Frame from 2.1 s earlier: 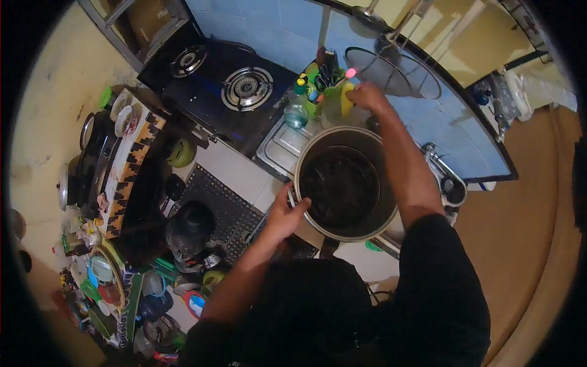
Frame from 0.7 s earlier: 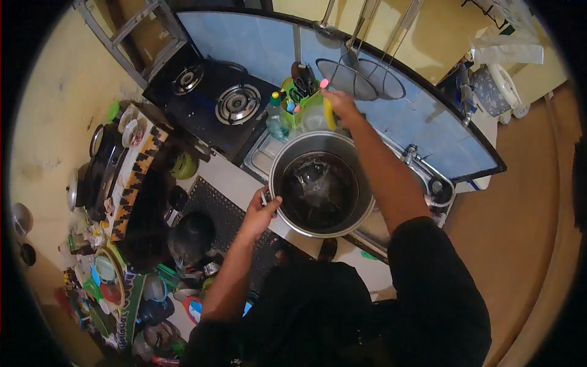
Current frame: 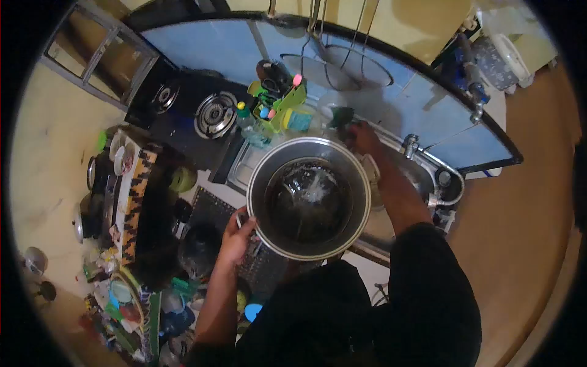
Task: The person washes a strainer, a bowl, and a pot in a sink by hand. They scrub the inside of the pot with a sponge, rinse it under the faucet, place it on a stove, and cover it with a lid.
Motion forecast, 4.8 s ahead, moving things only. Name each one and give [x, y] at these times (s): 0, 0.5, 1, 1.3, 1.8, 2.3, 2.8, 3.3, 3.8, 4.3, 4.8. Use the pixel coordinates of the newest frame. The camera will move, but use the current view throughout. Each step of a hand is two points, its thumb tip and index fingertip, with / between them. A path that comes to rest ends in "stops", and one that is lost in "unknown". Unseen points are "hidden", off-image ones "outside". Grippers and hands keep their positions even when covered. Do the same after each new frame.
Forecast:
large metal pot: [309, 199] [304, 203] [301, 203] [302, 200] [307, 203] [307, 202] [308, 205] [310, 208] [342, 226] [385, 208] [397, 206]
steel wool scrubber: [349, 136] [308, 195] [316, 180] [287, 211] [295, 174] [298, 206] [327, 170] [332, 209] [351, 259] hidden hidden
left hand: [253, 216]/[250, 206] [255, 226]/[243, 199] [257, 230]/[243, 199] [259, 229]/[246, 200] [261, 231]/[246, 202] [263, 229]/[251, 211] [265, 234]/[254, 221] [270, 240]/[259, 228] [292, 242]/[281, 226] [400, 218]/[380, 197] [378, 207]/[366, 187]
right hand: [348, 140]/[351, 127] [315, 194]/[324, 186] [309, 188]/[311, 182] [294, 203]/[292, 196] [294, 181]/[290, 173] [304, 201]/[306, 192] [316, 181]/[317, 169] [339, 225]/[328, 218] [352, 283]/[355, 256] [389, 241]/[385, 229] [399, 241]/[397, 235]

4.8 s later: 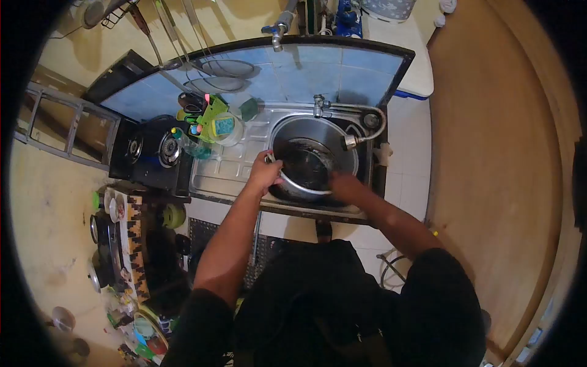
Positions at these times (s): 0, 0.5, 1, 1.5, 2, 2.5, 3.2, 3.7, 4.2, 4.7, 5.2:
large metal pot: [312, 157] [308, 158] [308, 158] [302, 154] [303, 153] [311, 159] [299, 159] [300, 160] [301, 161] [305, 160] [306, 160]
blue tap handle: [272, 29] [277, 28] [284, 26] [290, 24] [290, 24] [290, 24] [290, 24] [290, 24] [290, 24] [290, 24] hidden
left hand: [282, 160]/[272, 150] [277, 33]/[263, 22] [271, 32]/[255, 44] [267, 160]/[260, 147] [269, 163]/[263, 148] [273, 167]/[268, 153] [265, 165]/[259, 151] [268, 167]/[262, 152] stops
right hand: [336, 190]/[334, 186] [306, 194]/[308, 192] [293, 177]/[302, 178] [310, 152]/[313, 150] [301, 142]/[305, 142] [287, 182]/[287, 185] [316, 179]/[315, 169] [322, 175]/[323, 167] [325, 119]/[320, 120] [296, 157]/[294, 156] [279, 170]/[280, 169]

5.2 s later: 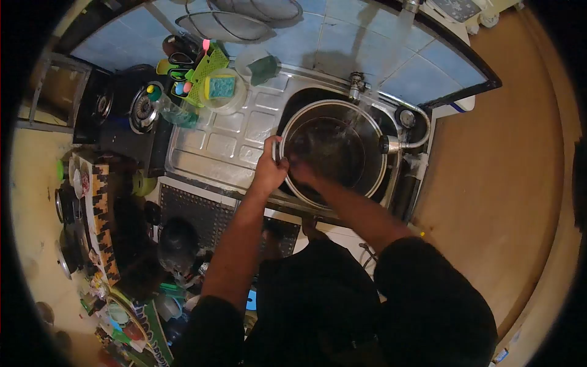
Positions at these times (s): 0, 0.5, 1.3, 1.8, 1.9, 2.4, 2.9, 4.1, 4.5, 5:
steel wool scrubber: hidden hidden hidden [350, 129] hidden hidden hidden [304, 127] [304, 186] hidden
right hand: [289, 156]/[288, 153] [313, 147]/[316, 137] [330, 153]/[333, 150] [353, 146]/[353, 139] [353, 164]/[354, 159] [343, 189]/[340, 187] [307, 143]/[311, 137] [305, 110]/[299, 113] [298, 179]/[299, 182] [340, 190]/[341, 189]

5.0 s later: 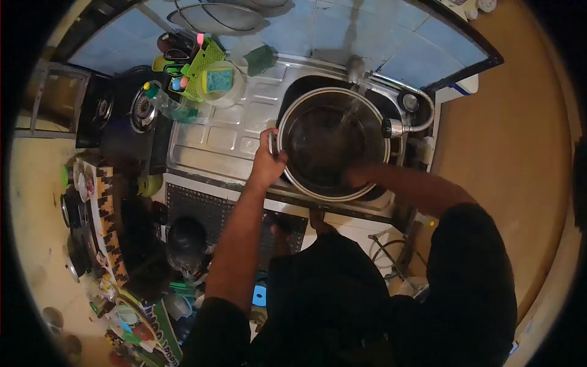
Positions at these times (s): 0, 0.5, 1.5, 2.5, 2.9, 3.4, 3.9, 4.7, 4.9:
right hand: [345, 179]/[347, 177] [327, 131]/[327, 127] [310, 177]/[313, 176] [355, 171]/[357, 169] [358, 152]/[355, 147] [347, 151]/[343, 140] [369, 171]/[371, 167] [345, 181]/[340, 178] [361, 163]/[359, 155]

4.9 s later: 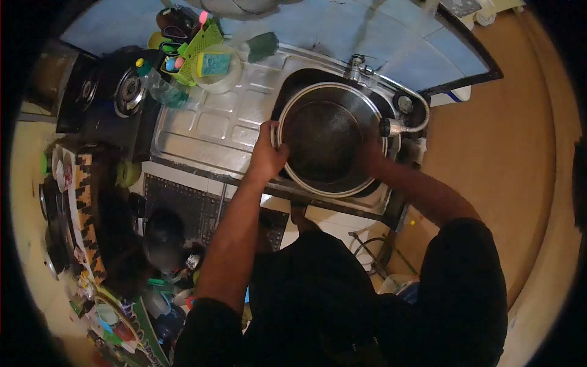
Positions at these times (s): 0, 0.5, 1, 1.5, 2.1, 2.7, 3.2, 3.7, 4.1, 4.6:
steel wool scrubber: hidden hidden hidden hidden [285, 126] [236, 102] stops
left hand: [281, 143]/[274, 122] [284, 144]/[277, 122] [282, 146]/[277, 125] [282, 144]/[277, 122] [282, 146]/[278, 124] [284, 146]/[274, 123] [284, 144]/[275, 123] [283, 136]/[277, 121] [283, 135]/[277, 121] [288, 123]/[284, 106]
right hand: [354, 159]/[351, 152] [316, 165]/[317, 156] [302, 111]/[309, 102] [290, 130]/[292, 121] [295, 118]/[295, 115] [295, 107]/[301, 99] [306, 156]/[309, 153] outside outside [395, 148]/[399, 143]

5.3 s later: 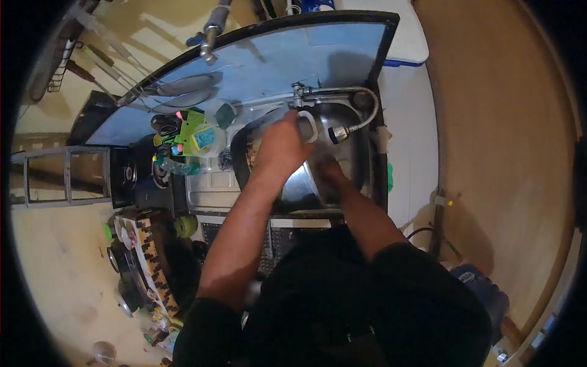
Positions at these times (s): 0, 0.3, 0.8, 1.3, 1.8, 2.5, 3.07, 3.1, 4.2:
large metal pot: [280, 161] [277, 159] [238, 161] [264, 169] [243, 164] [245, 154] [254, 172] [254, 169] [221, 168]
left hand: [307, 142]/[295, 112] [325, 145]/[319, 124] [260, 144]/[251, 107] [209, 174]/[205, 160] [202, 204]/[194, 191] [222, 200]/[207, 186] [228, 211]/[210, 191] [229, 209]/[211, 189] [221, 216]/[194, 206]
right hand: [316, 161]/[320, 152] [296, 163]/[298, 155] [278, 169]/[281, 161] [318, 160]/[329, 139] [174, 73]/[174, 47] [255, 115]/[256, 106] [246, 102]/[259, 91] [237, 108]/[250, 97] [294, 133]/[295, 122]

